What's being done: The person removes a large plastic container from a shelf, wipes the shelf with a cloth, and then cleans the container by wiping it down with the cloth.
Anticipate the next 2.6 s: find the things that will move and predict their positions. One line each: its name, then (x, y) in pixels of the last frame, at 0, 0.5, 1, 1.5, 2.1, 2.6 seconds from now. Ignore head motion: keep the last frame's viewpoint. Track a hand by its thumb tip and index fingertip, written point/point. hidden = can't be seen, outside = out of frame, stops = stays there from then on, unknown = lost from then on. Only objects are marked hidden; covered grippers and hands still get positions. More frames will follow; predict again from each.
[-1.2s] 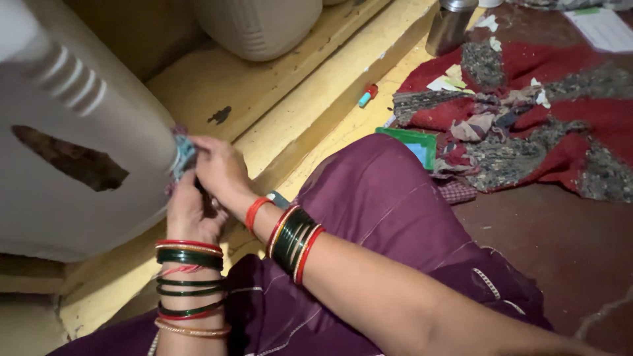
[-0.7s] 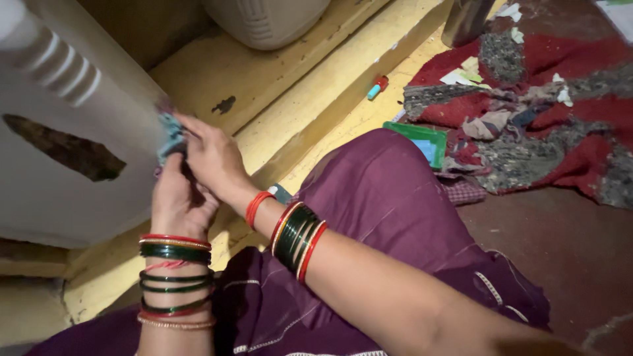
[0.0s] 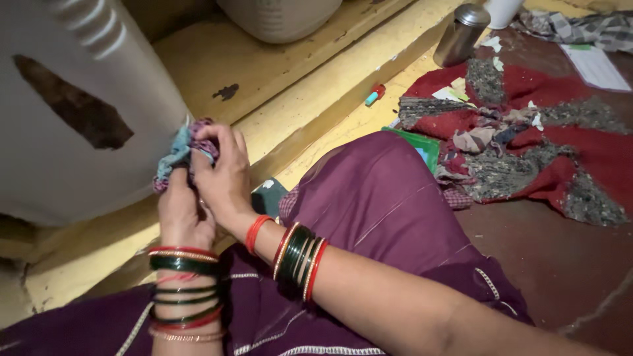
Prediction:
large white plastic container with brown patch: (84, 109) (58, 110) (43, 109) (45, 107) (43, 99) (11, 97)
blue and purple cloth: (184, 151) (123, 143) (99, 147) (62, 152) (33, 152) outside
left hand: (183, 162)/(196, 151) (126, 157)/(153, 158) (113, 156)/(137, 152) (76, 163)/(90, 152) (42, 160)/(57, 149) (26, 205)/outside
right hand: (198, 152)/(204, 135) (140, 145)/(148, 126) (123, 139)/(137, 126) (101, 151)/(113, 133) (64, 146)/(78, 131) (25, 173)/(27, 144)

